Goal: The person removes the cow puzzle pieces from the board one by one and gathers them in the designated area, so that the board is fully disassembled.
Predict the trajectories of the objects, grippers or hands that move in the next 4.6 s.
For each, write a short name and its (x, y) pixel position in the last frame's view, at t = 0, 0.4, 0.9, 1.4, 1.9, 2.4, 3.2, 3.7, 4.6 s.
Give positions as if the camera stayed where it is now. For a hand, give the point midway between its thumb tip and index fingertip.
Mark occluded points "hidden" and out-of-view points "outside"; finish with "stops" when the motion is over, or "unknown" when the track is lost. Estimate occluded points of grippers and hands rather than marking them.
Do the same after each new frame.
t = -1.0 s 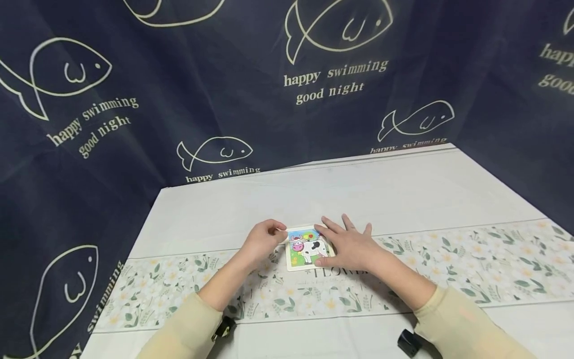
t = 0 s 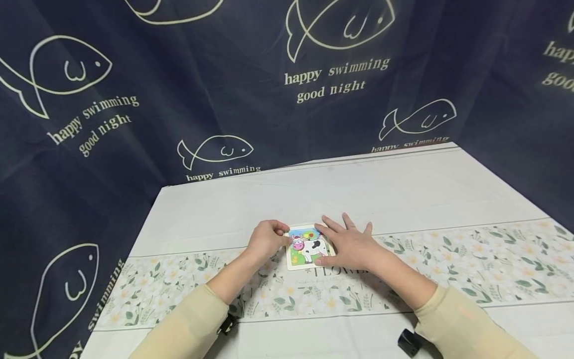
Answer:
puzzle piece with blue sky and red roof: (295, 233) (295, 233) (296, 232) (289, 233) (269, 236) (249, 240) (230, 244) (231, 245) hidden
left hand: (296, 238) (296, 234) (296, 232) (289, 229) (269, 234) (247, 238) (230, 243) (229, 243) (249, 232)

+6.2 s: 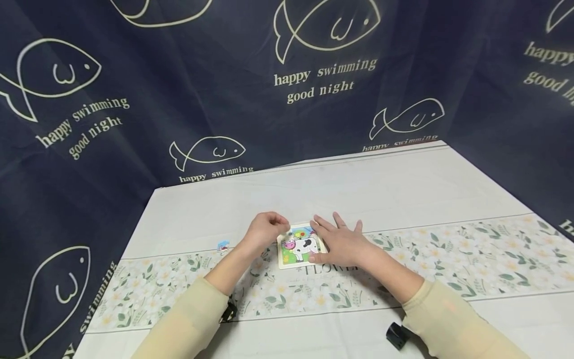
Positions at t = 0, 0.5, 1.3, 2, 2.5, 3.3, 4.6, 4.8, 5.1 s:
puzzle piece with sky and yellow-green field: (299, 233) (299, 233) (299, 233) (299, 233) (300, 232) (293, 230) (252, 234) (246, 236) (242, 238)
left hand: (294, 227) (297, 236) (296, 236) (298, 232) (297, 231) (289, 227) (248, 232) (242, 233) (239, 235)

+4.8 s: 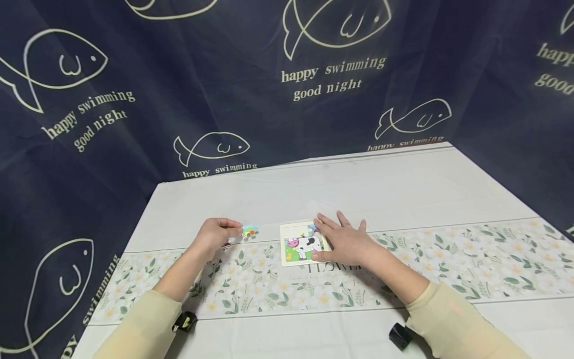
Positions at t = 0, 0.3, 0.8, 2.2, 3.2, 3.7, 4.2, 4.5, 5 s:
left hand: (246, 230) (243, 232) (243, 234) (249, 231) (286, 228) (305, 229) (316, 230) stops

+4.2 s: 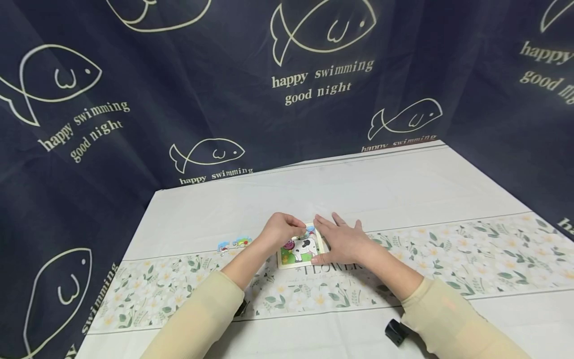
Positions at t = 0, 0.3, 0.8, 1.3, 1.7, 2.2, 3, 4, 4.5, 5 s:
puzzle piece with windmill: (310, 230) (310, 230) (310, 230) (310, 230) (310, 230) (310, 230) (310, 229) (302, 228) (286, 229) (270, 231)
left hand: (311, 232) (308, 233) (309, 233) (308, 233) (308, 231) (308, 228) (312, 229) (304, 225) (287, 226) (271, 228)

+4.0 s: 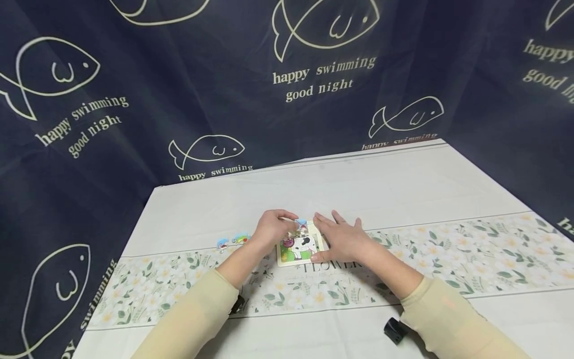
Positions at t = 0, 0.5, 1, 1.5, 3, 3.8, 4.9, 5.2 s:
puzzle piece with windmill: (301, 225) (286, 226) (269, 229) (263, 232) stops
left hand: (304, 223) (286, 223) (270, 226) (264, 228) (270, 231) (288, 243) stops

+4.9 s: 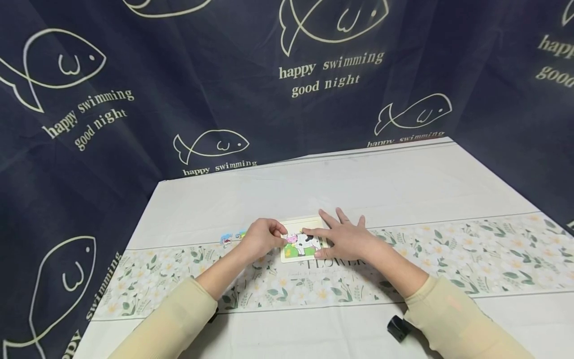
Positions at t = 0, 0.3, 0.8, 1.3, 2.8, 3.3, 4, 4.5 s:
puzzle piece with pink cow snout: (291, 238) (291, 238) (292, 238) (290, 236) (245, 240) (230, 246) (223, 253) (225, 254)
left hand: (291, 240) (291, 240) (291, 239) (290, 235) (245, 238) (230, 244) (224, 252) (224, 246)

